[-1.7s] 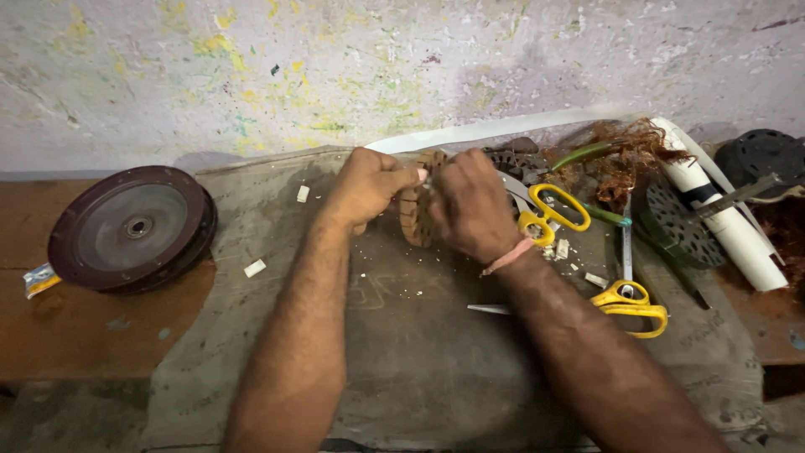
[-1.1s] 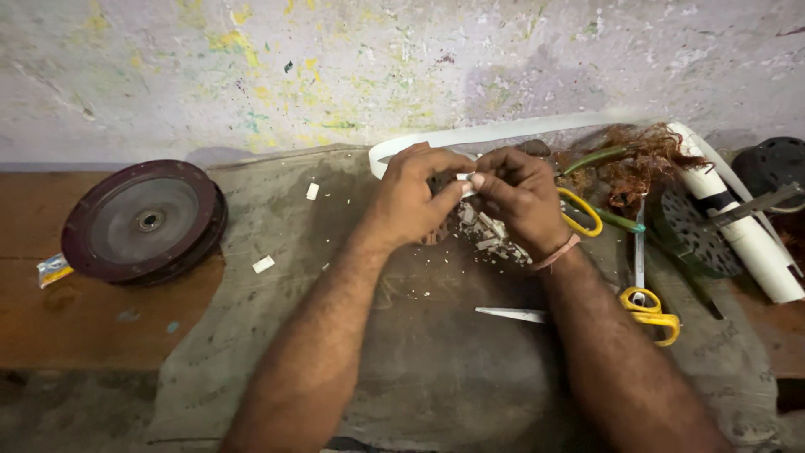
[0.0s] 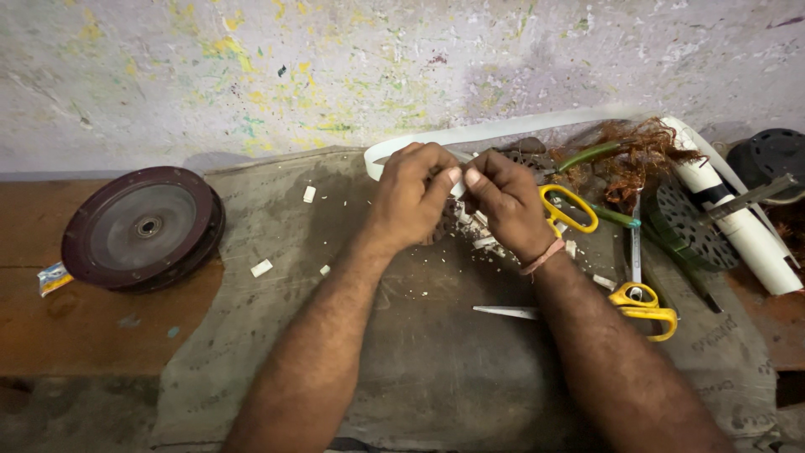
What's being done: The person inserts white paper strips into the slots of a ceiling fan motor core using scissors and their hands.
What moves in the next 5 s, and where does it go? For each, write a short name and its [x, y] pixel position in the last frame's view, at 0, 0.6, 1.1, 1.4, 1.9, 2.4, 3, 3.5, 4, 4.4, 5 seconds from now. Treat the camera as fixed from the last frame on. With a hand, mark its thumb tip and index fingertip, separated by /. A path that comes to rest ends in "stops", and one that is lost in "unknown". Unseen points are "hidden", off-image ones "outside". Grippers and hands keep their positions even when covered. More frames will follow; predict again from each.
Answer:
small white paper piece: [458, 187] [457, 163] [445, 160] [447, 154] [441, 147] [462, 116] [463, 116] [467, 116] [469, 113] [467, 114] [467, 135]
large yellow-handled scissors: [553, 206] [553, 206] [518, 202] [524, 203] [492, 239] [504, 242] [510, 241] [511, 242] [511, 238] [509, 234] [528, 213]
left hand: [453, 171]/[452, 171] [461, 166]/[454, 163] [453, 167]/[454, 161] [448, 158]/[451, 151] [443, 150]/[440, 134] [461, 118]/[458, 104] [464, 123]/[455, 106] [471, 123]/[465, 106] [473, 122]/[467, 106] [470, 123]/[464, 107] [467, 143]/[468, 108]
right hand: [467, 174]/[467, 184] [496, 161]/[497, 155] [539, 219]/[540, 197] [536, 242]/[545, 189] [500, 284]/[497, 226] [500, 291]/[498, 227] [504, 295]/[502, 229] [510, 294]/[501, 231] [512, 293]/[502, 232] [511, 292]/[503, 231] [521, 267]/[530, 211]

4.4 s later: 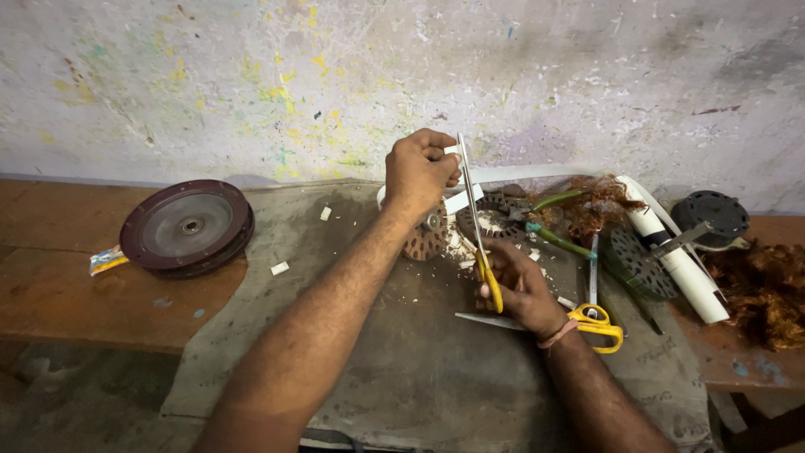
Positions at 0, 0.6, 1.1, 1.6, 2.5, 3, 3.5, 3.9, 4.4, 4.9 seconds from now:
small white paper piece: [453, 151] [451, 165] [461, 285] [466, 295] [462, 304] hidden hidden hidden hidden [470, 308]
large yellow-handled scissors: [478, 239] [495, 227] [534, 233] [526, 234] stops
slim yellow-handled scissors: [555, 326] [555, 326] [555, 326] [555, 326] [555, 326] [555, 326] [555, 326] [555, 326] [555, 326] [573, 327]
left hand: [455, 157]/[452, 146] [451, 171]/[453, 146] [459, 281]/[458, 277] [458, 288]/[462, 281] [457, 298]/[465, 276] [456, 300]/[465, 284] [456, 304]/[471, 270] [448, 303]/[480, 264] [447, 308]/[476, 275] [462, 313]/[468, 271]
right hand: [480, 289]/[477, 244] [489, 272]/[498, 230] [548, 252]/[547, 245] [488, 284]/[485, 272] [476, 307]/[467, 294] [478, 307]/[465, 299] [477, 310]/[466, 302] [491, 319]/[463, 300] [497, 329]/[477, 311] [516, 330]/[506, 311]

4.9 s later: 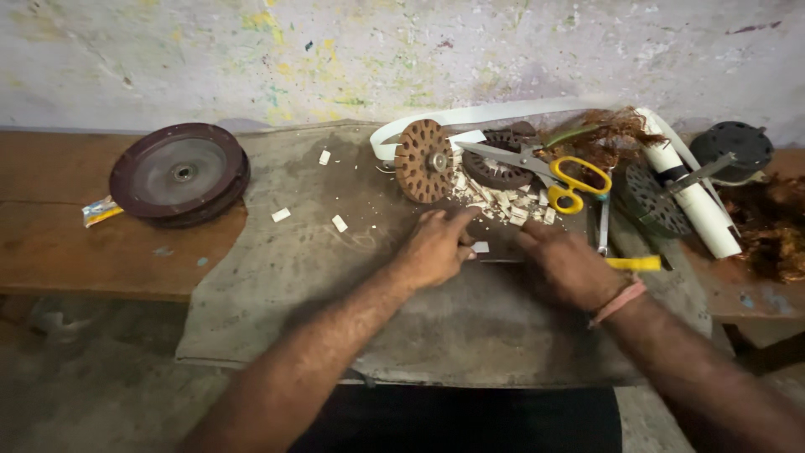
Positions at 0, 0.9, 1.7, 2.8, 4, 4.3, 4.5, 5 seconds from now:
small white paper piece: [479, 247] [480, 238] [478, 241] [476, 240] [480, 236] [478, 240] [485, 230] [463, 146]
slim yellow-handled scissors: [585, 262] [582, 263] [572, 264] [565, 269] stops
left hand: [471, 252]/[477, 209] [481, 253]/[484, 193] [478, 252]/[480, 196] [452, 246]/[489, 197] [473, 234]/[487, 204] [467, 235]/[489, 204] [476, 232]/[491, 205] [446, 153]/[442, 121]
right hand: [527, 266]/[517, 247] [505, 238]/[511, 230] [491, 238]/[496, 231] [500, 260]/[482, 234] [495, 277]/[490, 263] [502, 266]/[502, 254] [515, 242]/[515, 231] [473, 147]/[476, 144]

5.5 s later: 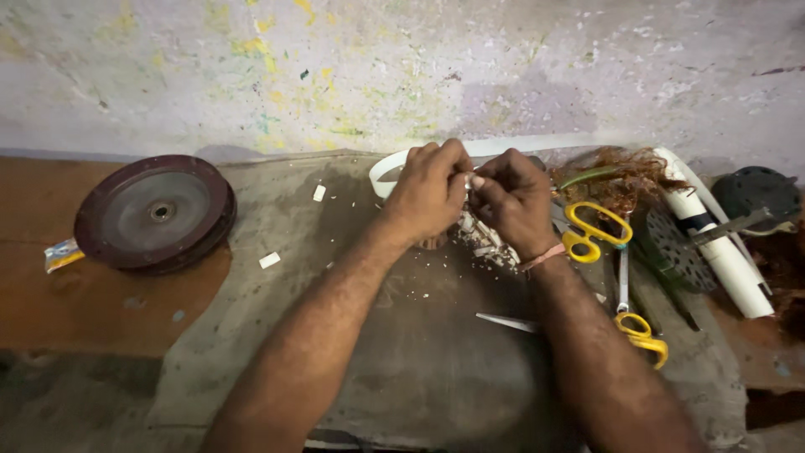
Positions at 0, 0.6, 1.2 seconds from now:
small white paper piece: [469, 181] [465, 170] [455, 173]
left hand: [462, 176]/[463, 167] [451, 172]/[450, 167] [445, 174]/[443, 169]
right hand: [475, 181]/[486, 182] [465, 189]/[465, 169] [456, 189]/[457, 175]

